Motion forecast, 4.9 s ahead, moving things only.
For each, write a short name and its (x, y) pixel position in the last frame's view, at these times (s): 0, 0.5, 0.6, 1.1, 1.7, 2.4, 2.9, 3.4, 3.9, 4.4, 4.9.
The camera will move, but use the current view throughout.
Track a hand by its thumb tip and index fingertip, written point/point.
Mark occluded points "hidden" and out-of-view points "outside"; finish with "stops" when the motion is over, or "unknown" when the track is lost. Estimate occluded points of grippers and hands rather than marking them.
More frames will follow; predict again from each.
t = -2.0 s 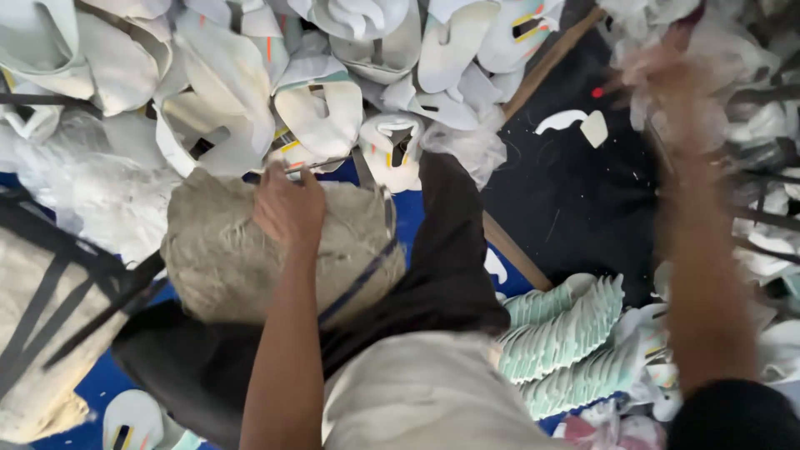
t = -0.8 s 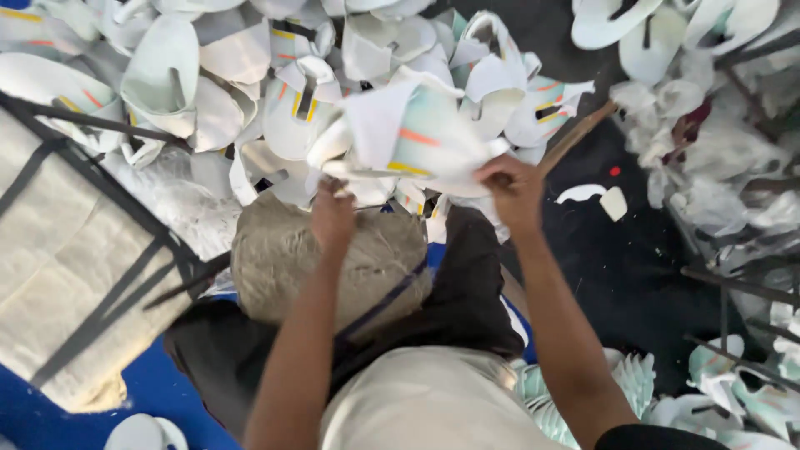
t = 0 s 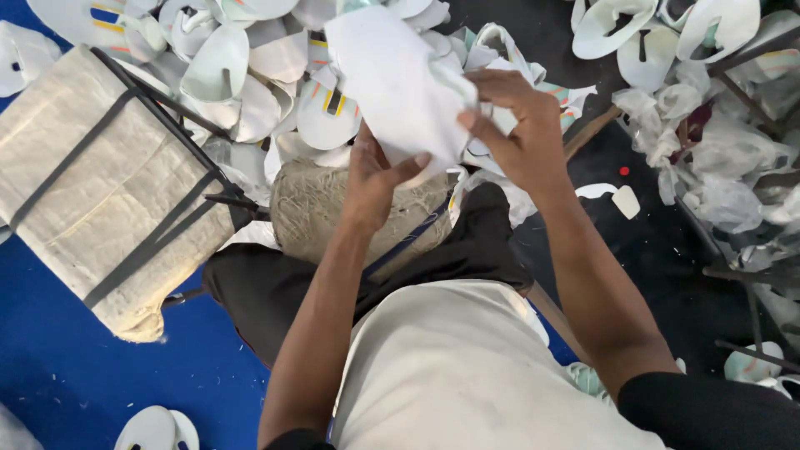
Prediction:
white and mint shoe upper: (398, 94) (383, 130) (366, 117) (324, 157) (379, 160) (377, 140) (375, 133) (394, 154) (380, 153) (397, 119) (424, 181)
left hand: (426, 157)/(398, 106) (414, 153)/(403, 115) (417, 145)/(408, 117) (419, 168)/(397, 137) (411, 184)/(404, 165) (418, 147)/(412, 132) (389, 86)/(396, 93) (423, 205)/(422, 192) (430, 187)/(426, 174) (407, 148)/(399, 125) (409, 220)/(423, 189)
right hand: (461, 125)/(462, 90) (440, 151)/(455, 102) (437, 143)/(461, 85) (429, 155)/(422, 143) (458, 146)/(458, 160) (428, 102)/(439, 111) (429, 94)/(429, 86) (459, 161)/(476, 136) (437, 159)/(448, 147) (439, 119)/(439, 119) (435, 140)/(432, 142)

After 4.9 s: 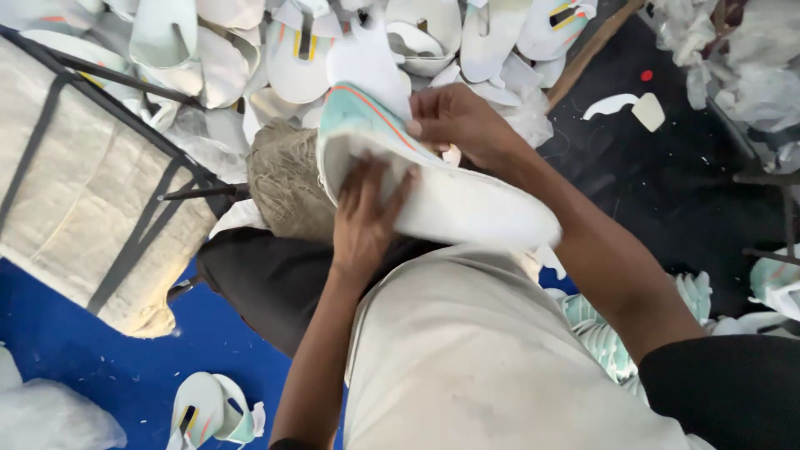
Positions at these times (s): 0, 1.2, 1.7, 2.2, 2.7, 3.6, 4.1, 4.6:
white and mint shoe upper: (406, 162) (392, 127) hidden hidden hidden hidden hidden hidden
white and mint shoe upper: hidden hidden hidden outside (347, 27) (409, 25) (408, 30) (280, 92)
left hand: (394, 208)/(405, 175) (372, 160)/(356, 124) (332, 89)/(316, 80) (325, 88)/(309, 87) (320, 95)/(307, 96) (335, 142)/(311, 120) (325, 150)/(290, 124) (356, 138)/(347, 111)
right hand: (413, 116)/(410, 117) (462, 139)/(455, 132) (617, 4)/outside (376, 8)/outside (380, 77)/(381, 65) (443, 89)/(435, 74) (438, 83)/(446, 62) (389, 109)/(360, 107)

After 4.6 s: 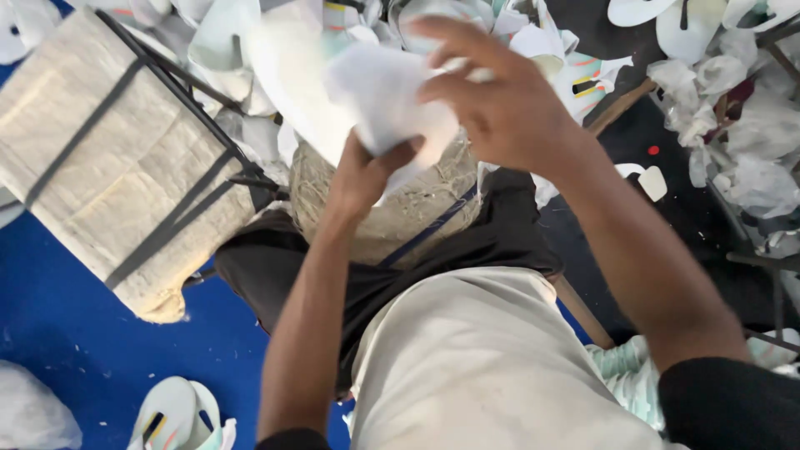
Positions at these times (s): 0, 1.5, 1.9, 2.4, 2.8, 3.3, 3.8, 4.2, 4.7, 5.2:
white and mint shoe upper: (356, 98) (405, 103) (403, 105) (430, 123) (415, 141) (417, 99) (419, 107) (438, 168) (449, 120) (447, 119)
left hand: (417, 144)/(408, 122) (459, 122)/(452, 102) (451, 120)/(443, 103) (437, 106)/(434, 108) (449, 201)/(450, 186) (456, 148)/(454, 144) (453, 170)/(451, 155) (453, 191)/(432, 159) (447, 127)/(442, 110) (446, 124)/(435, 103)
right hand: (460, 118)/(440, 112) (469, 64)/(479, 81) (460, 71)/(469, 88) (475, 80)/(482, 51) (479, 150)/(499, 128) (478, 109)/(483, 103) (503, 90)/(495, 108) (443, 158)/(450, 132) (480, 81)/(485, 85) (476, 89)/(481, 103)

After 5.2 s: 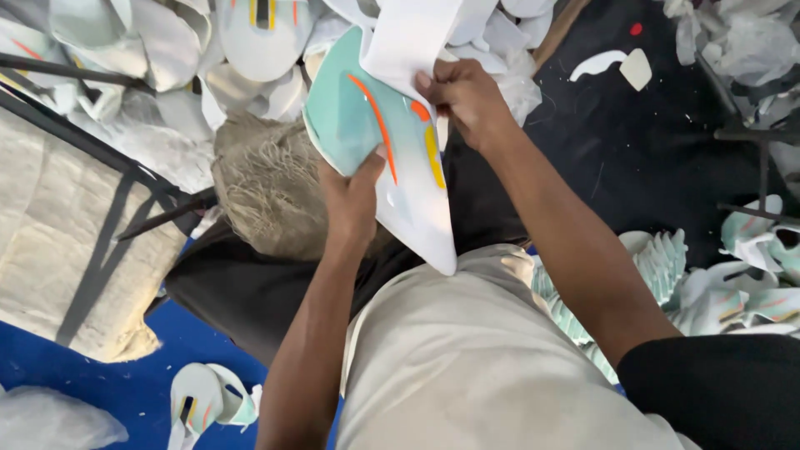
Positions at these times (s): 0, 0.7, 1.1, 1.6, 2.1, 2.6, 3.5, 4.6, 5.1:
white and mint shoe upper: (385, 131) (429, 145) hidden hidden hidden hidden hidden hidden hidden
white and mint shoe upper: (262, 34) (262, 34) (262, 34) (262, 34) (265, 46) (305, 12) (258, 194) (360, 167) (326, 106)
left hand: (383, 149)/(365, 119) (353, 234)/(360, 207) (249, 100)/(233, 99) (256, 140)/(237, 139) (254, 144)/(241, 149) (271, 144)/(246, 143) (334, 216)/(309, 150) (395, 189)/(379, 152) (389, 131)/(370, 89)
right hand: (417, 77)/(426, 96) (548, 150)/(570, 138) outside (304, 35)/(299, 35) (323, 80)/(312, 60) (371, 98)/(363, 81) (369, 189)/(360, 128) (444, 102)/(449, 126) (401, 50)/(408, 49)

